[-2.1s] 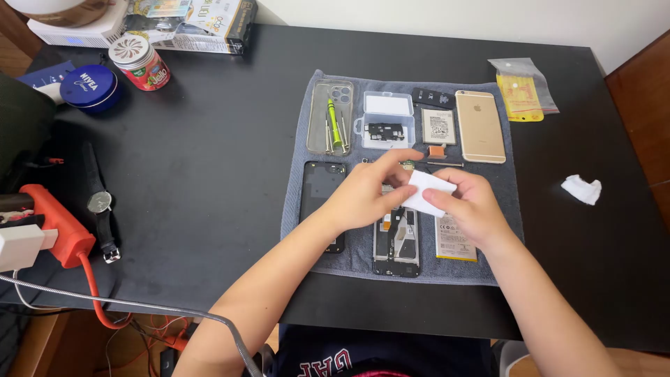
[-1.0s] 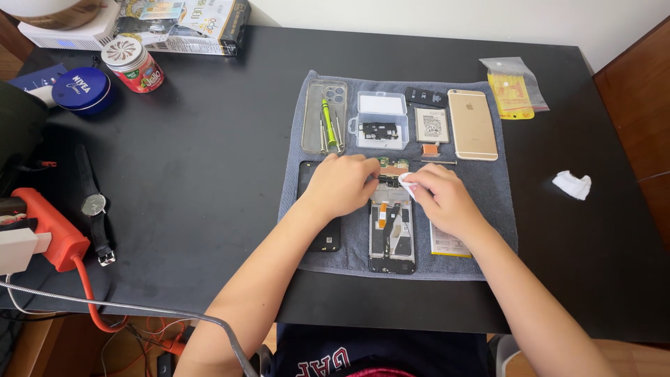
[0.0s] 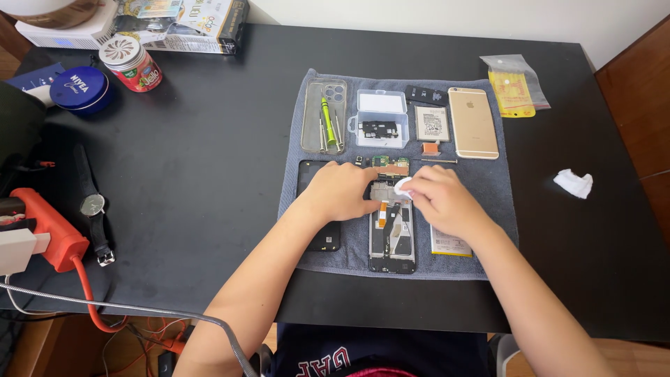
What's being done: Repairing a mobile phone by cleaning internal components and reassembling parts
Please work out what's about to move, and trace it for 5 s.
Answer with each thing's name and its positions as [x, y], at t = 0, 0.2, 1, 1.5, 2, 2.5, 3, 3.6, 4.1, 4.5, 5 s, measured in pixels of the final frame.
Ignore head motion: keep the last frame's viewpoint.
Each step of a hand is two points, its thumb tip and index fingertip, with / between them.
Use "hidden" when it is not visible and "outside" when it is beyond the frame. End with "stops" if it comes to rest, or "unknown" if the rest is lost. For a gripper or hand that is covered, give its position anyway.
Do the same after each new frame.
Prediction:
right hand: [415, 190]/[403, 191] [409, 194]/[399, 196] [408, 192]/[399, 195] [407, 195]/[400, 198] [413, 192]/[404, 196] [413, 193]/[405, 196] [415, 197]/[410, 206] [414, 198]/[412, 207] [414, 192]/[405, 195] stops

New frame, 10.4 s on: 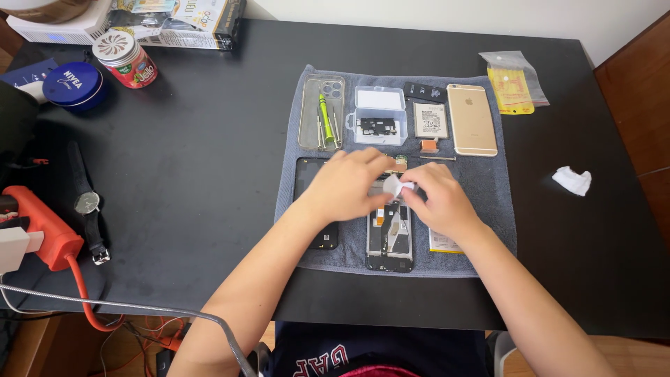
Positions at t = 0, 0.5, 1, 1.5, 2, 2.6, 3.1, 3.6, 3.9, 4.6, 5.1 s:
left hand: [390, 196]/[395, 167] [379, 186]/[386, 179] [376, 192]/[382, 189] [375, 191]/[383, 184] stops

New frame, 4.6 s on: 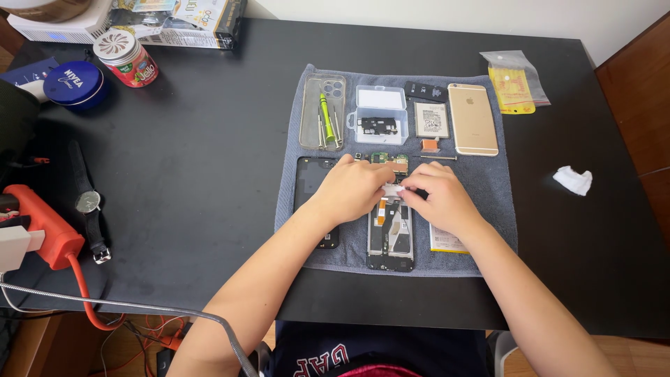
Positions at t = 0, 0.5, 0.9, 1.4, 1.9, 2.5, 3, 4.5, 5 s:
left hand: [379, 191]/[386, 184] [378, 190]/[386, 182] [378, 191]/[386, 184] [381, 192]/[388, 184] [378, 191]/[386, 182] [379, 191]/[388, 181] [381, 193]/[389, 184] [378, 183]/[386, 174] [381, 195]/[397, 175]
right hand: [402, 190]/[402, 190] [403, 190]/[402, 189] [403, 190]/[402, 191] [403, 189]/[402, 190] [404, 189]/[402, 189] [403, 190]/[401, 188] [402, 190]/[402, 190] [402, 189]/[396, 173] [402, 194]/[401, 193]

